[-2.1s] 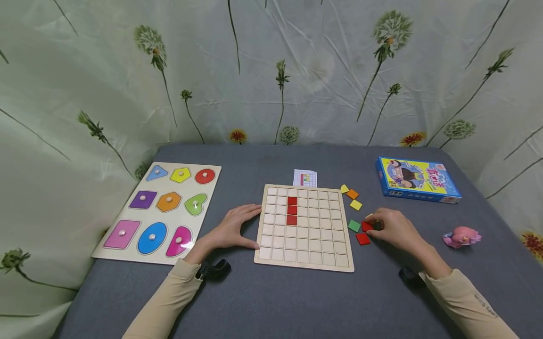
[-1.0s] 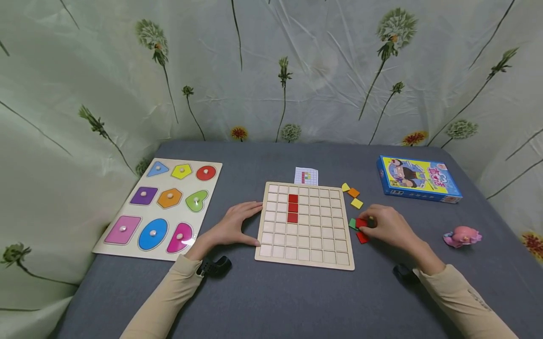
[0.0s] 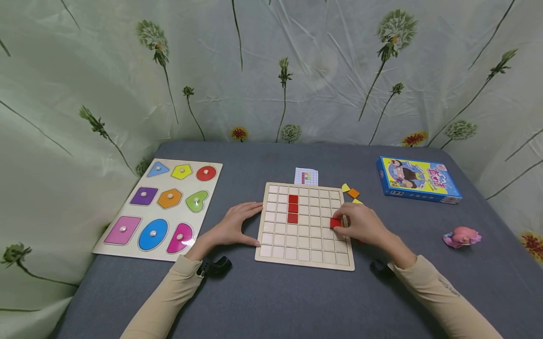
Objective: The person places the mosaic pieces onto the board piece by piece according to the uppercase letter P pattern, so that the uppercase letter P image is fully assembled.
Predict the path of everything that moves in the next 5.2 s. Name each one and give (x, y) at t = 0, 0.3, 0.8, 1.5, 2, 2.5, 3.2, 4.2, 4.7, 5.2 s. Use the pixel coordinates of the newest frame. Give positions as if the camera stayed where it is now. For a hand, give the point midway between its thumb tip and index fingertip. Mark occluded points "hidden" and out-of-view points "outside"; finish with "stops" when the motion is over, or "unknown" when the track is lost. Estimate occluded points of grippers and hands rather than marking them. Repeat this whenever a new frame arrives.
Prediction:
red square tile: (335, 223) (326, 222) (317, 223) (304, 226) (296, 228) stops
right hand: (332, 226) (322, 226) (314, 227) (301, 230) (294, 231) (289, 231) (301, 227) (335, 226) (350, 230) (361, 239)

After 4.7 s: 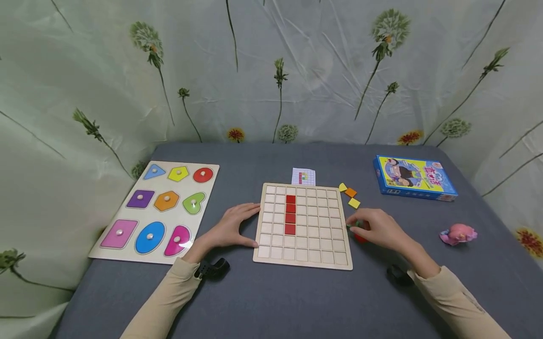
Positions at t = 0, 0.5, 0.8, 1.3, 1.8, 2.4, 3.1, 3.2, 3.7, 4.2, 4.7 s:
red square tile: (361, 239) (361, 239) (361, 237) (359, 237) (354, 234) (341, 232) (323, 233) (320, 233) (307, 235) (296, 240) (292, 241)
right hand: (347, 229) (358, 238) (360, 239) (357, 241) (352, 237) (339, 237) (320, 236) (317, 237) (303, 239) (293, 243) (289, 245)

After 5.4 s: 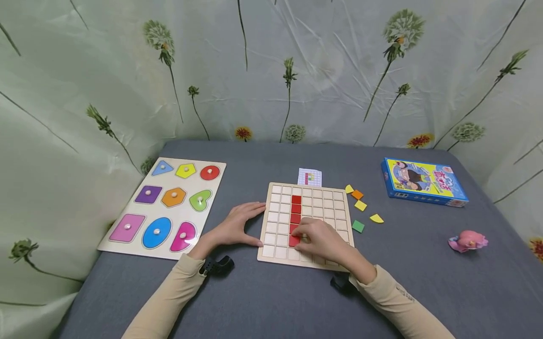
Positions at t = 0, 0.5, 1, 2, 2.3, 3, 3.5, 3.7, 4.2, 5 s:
right hand: (291, 244) (292, 244) (294, 243) (317, 228) (326, 223) (348, 207) (354, 200) stops

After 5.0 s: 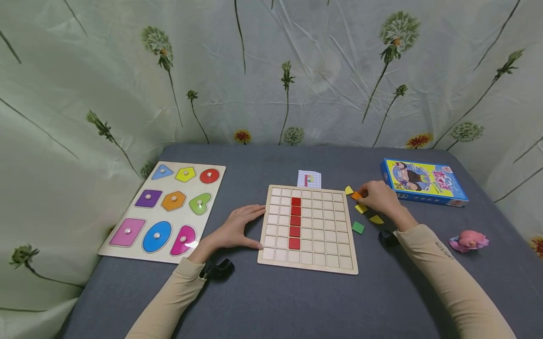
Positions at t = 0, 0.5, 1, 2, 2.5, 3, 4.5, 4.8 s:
orange square tile: (356, 196) (359, 197) (353, 198) (335, 200) (326, 201) (320, 201) (306, 203) (306, 203)
right hand: (357, 200) (359, 201) (353, 200) (333, 202) (324, 203) (318, 203) (306, 204) (305, 204)

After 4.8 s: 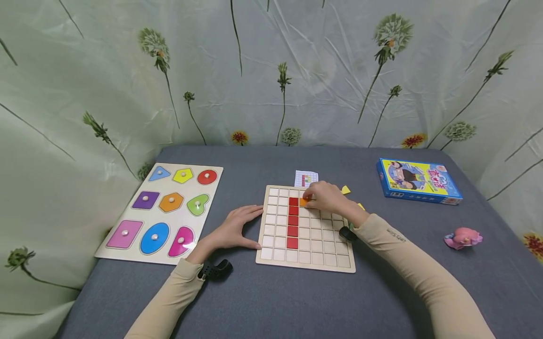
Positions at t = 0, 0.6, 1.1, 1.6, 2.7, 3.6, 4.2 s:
right hand: (302, 204) (316, 204) (331, 207) (343, 214) (355, 231) stops

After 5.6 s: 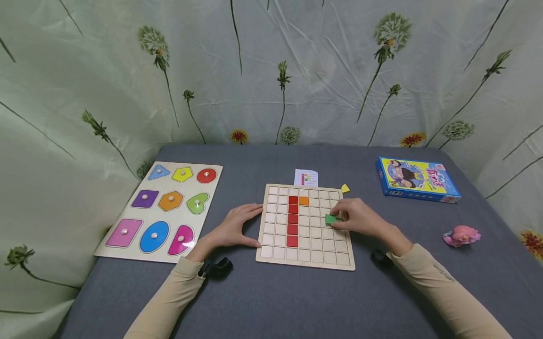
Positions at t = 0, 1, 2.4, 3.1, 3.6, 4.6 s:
green square tile: (330, 219) (317, 218) (304, 219) stops
right hand: (328, 222) (314, 222) (302, 222) (310, 216) (323, 212) (353, 205)

